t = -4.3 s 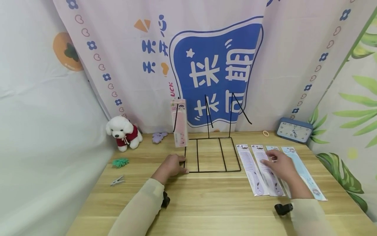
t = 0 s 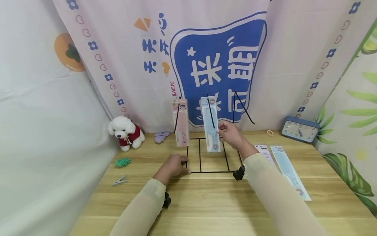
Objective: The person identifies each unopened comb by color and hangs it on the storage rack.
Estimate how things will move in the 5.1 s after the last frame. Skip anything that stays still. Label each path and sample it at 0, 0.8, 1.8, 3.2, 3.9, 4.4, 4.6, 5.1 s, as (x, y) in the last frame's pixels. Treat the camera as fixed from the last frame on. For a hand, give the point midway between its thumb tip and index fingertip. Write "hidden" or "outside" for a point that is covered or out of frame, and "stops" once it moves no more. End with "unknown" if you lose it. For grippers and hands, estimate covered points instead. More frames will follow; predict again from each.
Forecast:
blue comb in clear packet: (290, 172) (290, 172) (290, 172) (288, 172) (292, 165) (294, 142) (291, 137) (268, 145)
right hand: (211, 130) (209, 127) (210, 127) (283, 165) (291, 157) (291, 141) (287, 139) (266, 148)

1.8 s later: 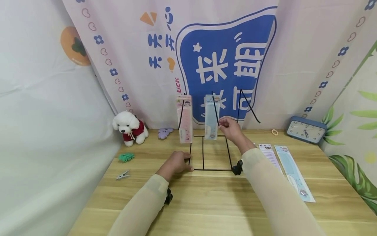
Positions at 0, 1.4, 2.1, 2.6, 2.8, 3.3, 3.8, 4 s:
blue comb in clear packet: (294, 172) (293, 172) (297, 166) (301, 143) (298, 138) (275, 146) (238, 151) (224, 152)
right hand: (215, 125) (287, 166) (296, 157) (297, 142) (293, 139) (271, 148) (238, 154) (226, 155)

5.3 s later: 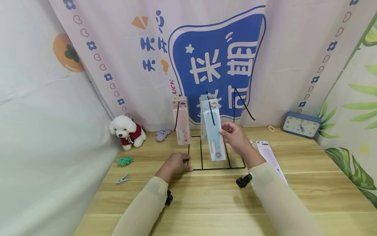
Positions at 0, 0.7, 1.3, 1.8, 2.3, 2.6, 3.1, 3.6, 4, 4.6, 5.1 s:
blue comb in clear packet: (214, 130) (213, 124) (210, 120) stops
purple comb in clear packet: (272, 163) (272, 163) (272, 163) (272, 163) (272, 163) (272, 163) (272, 166) (275, 165) (277, 165) (277, 151) (276, 134)
right hand: (214, 129) (212, 123) (211, 121) (210, 121) (211, 122) (220, 128) (259, 153) (272, 167) (275, 166) (279, 149) (274, 141)

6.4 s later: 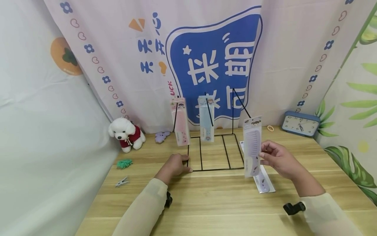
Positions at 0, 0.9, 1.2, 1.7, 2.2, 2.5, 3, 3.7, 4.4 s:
purple comb in clear packet: (252, 147) (239, 126) (238, 121) (235, 116) (235, 115) stops
purple comb in clear packet: (260, 172) (260, 172) (260, 172) (260, 172) (260, 172) (260, 172) (260, 172) (260, 172) (256, 165)
right hand: (253, 153) (241, 130) (238, 125) (236, 123) (235, 121) (235, 121) (234, 121) (236, 120) (247, 156)

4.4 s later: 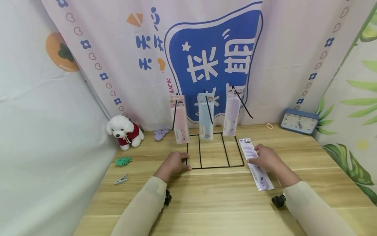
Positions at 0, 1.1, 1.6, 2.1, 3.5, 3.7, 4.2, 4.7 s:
purple comb in clear packet: (256, 164) (263, 159) (275, 140) (275, 135) (251, 144) (250, 143) (245, 134) (240, 122)
right hand: (247, 154) (264, 157) (276, 142) (272, 142) (250, 149) (249, 148) (245, 138) (241, 126)

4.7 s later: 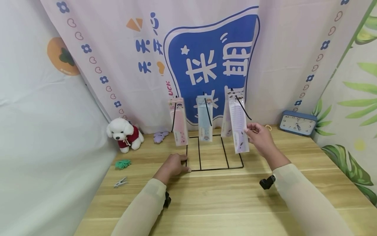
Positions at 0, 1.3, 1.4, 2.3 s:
purple comb in clear packet: (239, 124) (232, 117) stops
right hand: (240, 128) (232, 123) (232, 124) (234, 126)

